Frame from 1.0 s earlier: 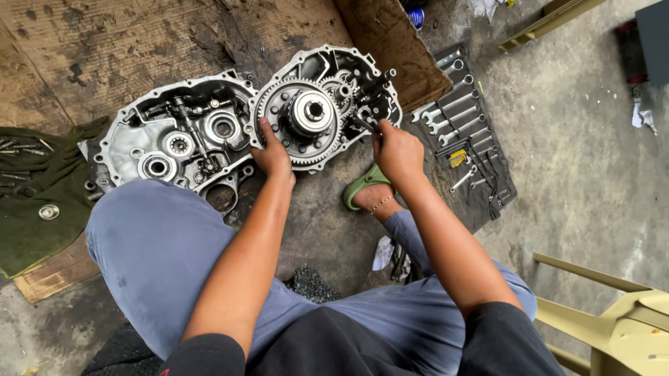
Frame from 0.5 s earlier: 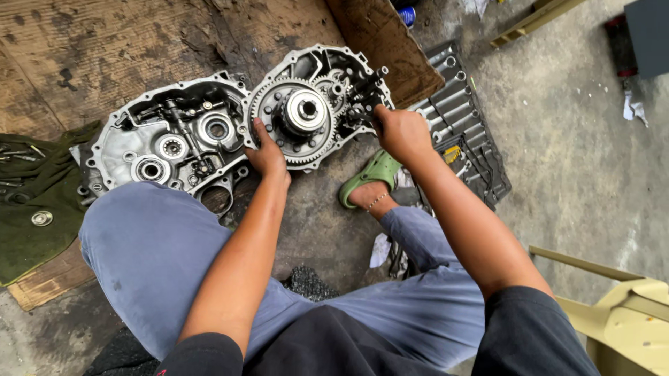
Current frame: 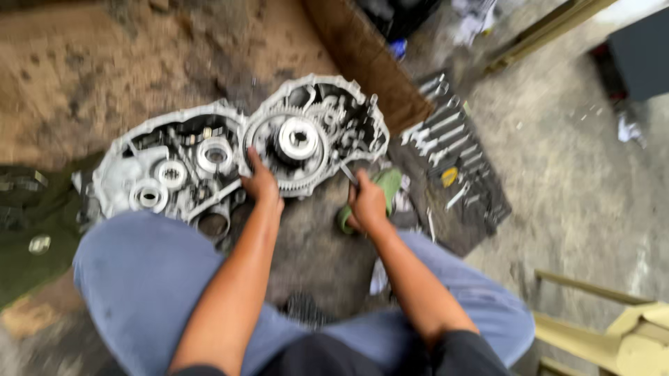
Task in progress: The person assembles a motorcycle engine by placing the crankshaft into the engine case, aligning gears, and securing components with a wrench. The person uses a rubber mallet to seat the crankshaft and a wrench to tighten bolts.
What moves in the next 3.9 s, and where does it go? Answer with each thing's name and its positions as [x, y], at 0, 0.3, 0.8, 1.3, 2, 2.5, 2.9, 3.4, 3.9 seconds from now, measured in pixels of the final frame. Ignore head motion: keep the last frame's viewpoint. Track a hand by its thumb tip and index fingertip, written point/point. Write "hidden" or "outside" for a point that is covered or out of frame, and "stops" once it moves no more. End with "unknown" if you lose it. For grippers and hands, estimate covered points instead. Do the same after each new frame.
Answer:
short metal shaft: [350, 175] [366, 156] [371, 140] [348, 141] [377, 170] [481, 176] hidden hidden hidden
left hand: [250, 146]/[246, 148] [250, 152]/[248, 156] [250, 149]/[246, 157] [250, 146]/[245, 155] [247, 146]/[245, 153] [243, 141]/[240, 154] [231, 147]/[236, 151] [240, 165]/[255, 163] [250, 173]/[255, 170]
right hand: [352, 181]/[355, 170] [370, 171]/[373, 162] [368, 159]/[368, 144] [352, 160]/[351, 142] [376, 179]/[381, 169] [484, 184]/[483, 171] [407, 220]/[409, 215] [431, 129]/[435, 119] [337, 136]/[353, 129]

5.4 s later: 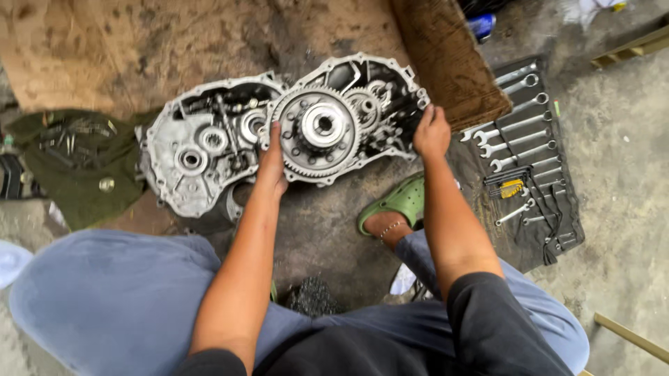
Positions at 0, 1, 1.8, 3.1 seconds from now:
engine case half with large gear assembly: [345, 117] [348, 109] [385, 93] [404, 72]
left hand: [276, 124]/[286, 126] [267, 108]/[290, 113] outside/[348, 22] [342, 64]/[323, 69]
right hand: [431, 99]/[432, 102] [435, 120]/[433, 125] [418, 171]/[421, 176] [455, 88]/[443, 106]

